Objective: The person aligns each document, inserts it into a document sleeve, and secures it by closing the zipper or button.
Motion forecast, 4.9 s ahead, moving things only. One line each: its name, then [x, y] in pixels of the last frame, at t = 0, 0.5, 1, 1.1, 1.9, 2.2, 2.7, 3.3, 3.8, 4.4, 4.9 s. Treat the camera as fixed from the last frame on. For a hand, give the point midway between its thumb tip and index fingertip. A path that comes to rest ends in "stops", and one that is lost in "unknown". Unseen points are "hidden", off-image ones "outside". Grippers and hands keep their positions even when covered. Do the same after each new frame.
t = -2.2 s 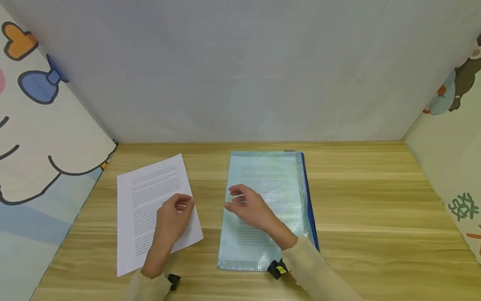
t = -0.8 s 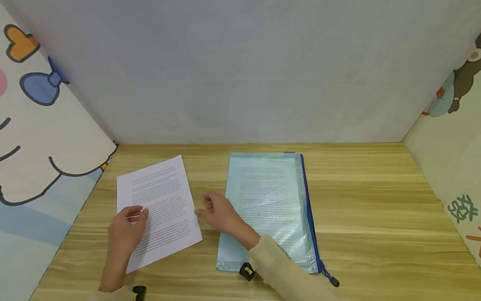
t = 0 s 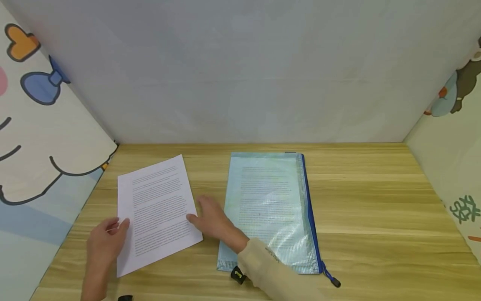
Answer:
white printed document: [157, 212] [157, 212] [156, 213] [155, 213] [155, 213] [155, 210] [161, 204] [171, 200] [181, 197] [195, 194] [206, 190]
left hand: [125, 215] [122, 222] [120, 227] [119, 227] [121, 227] [122, 225] [126, 218] [134, 213] [143, 210] [157, 207] [167, 204]
right hand: [193, 203] [189, 205] [188, 207] [189, 206] [194, 210] [196, 209] [204, 207] [212, 207] [220, 206] [233, 207] [244, 206]

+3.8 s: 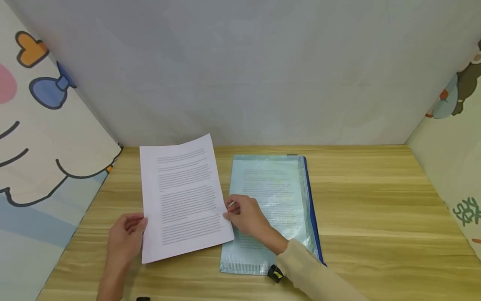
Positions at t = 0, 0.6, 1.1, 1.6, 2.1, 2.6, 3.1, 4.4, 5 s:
white printed document: [184, 199] [198, 195] [209, 191] [220, 189] [231, 186] [241, 182] [253, 176] [269, 177] [266, 173]
left hand: [147, 212] [161, 209] [170, 205] [180, 202] [191, 198] [201, 194] [211, 194] [222, 191] [222, 188]
right hand: [223, 208] [236, 209] [246, 208] [256, 208] [266, 206] [276, 204] [288, 201] [300, 200] [302, 190]

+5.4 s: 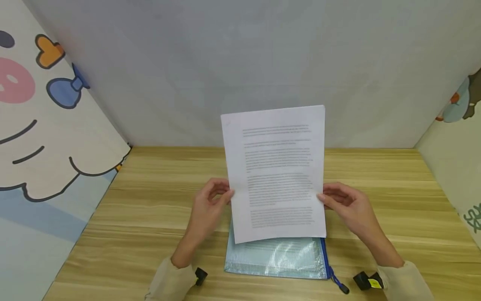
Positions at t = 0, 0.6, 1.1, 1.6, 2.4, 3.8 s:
white printed document: [277, 176] [287, 184] [296, 189] [306, 193] [324, 200] [352, 198]
left hand: [231, 186] [240, 191] [248, 194] [256, 196] [272, 199] [298, 197]
right hand: [312, 191] [321, 197] [328, 202] [335, 205] [353, 211] [380, 210]

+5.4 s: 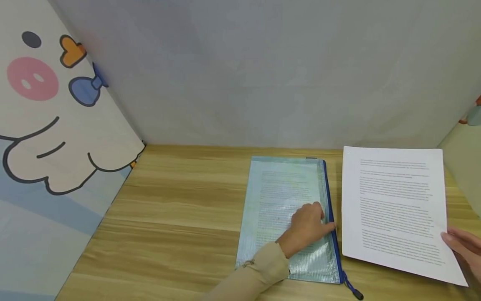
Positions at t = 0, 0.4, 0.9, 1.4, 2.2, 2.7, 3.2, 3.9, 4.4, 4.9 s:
white printed document: [398, 210] [396, 209] [394, 207] [391, 205] [377, 213] [378, 217] [374, 217] [368, 215] [350, 212] [338, 210]
left hand: [320, 219] [316, 221] [317, 218] [314, 215] [313, 210] [311, 208] [311, 208] [313, 210] [314, 208] [315, 206]
right hand: [434, 224] [427, 219] [426, 222] [423, 221] [408, 224] [417, 229] [413, 229] [404, 227] [381, 221] [369, 217]

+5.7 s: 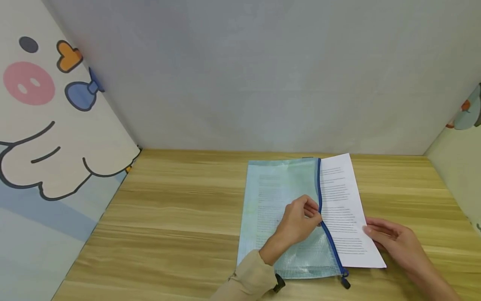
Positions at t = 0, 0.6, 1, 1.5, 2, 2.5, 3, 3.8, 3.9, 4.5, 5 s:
white printed document: [321, 212] [310, 212] [303, 209] [297, 209] [290, 211] [286, 213] stops
left hand: [311, 209] [311, 208] [311, 205] [311, 205] [311, 206] [311, 205] [311, 204] [312, 207] [312, 208] [314, 214] [319, 218]
right hand: [353, 220] [341, 218] [335, 214] [327, 212] [321, 211] [316, 212] [316, 214] [320, 209] [322, 208] [327, 210] [327, 213]

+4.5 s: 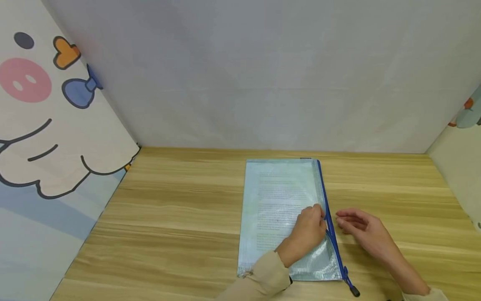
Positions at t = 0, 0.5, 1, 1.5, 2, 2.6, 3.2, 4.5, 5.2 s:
left hand: [315, 215] [320, 220] [321, 230] [324, 250] [322, 262] [324, 266] [330, 263] [320, 257] [317, 255]
right hand: [328, 212] [328, 215] [332, 222] [334, 242] [334, 259] [334, 268] [335, 259] [328, 248] [328, 236]

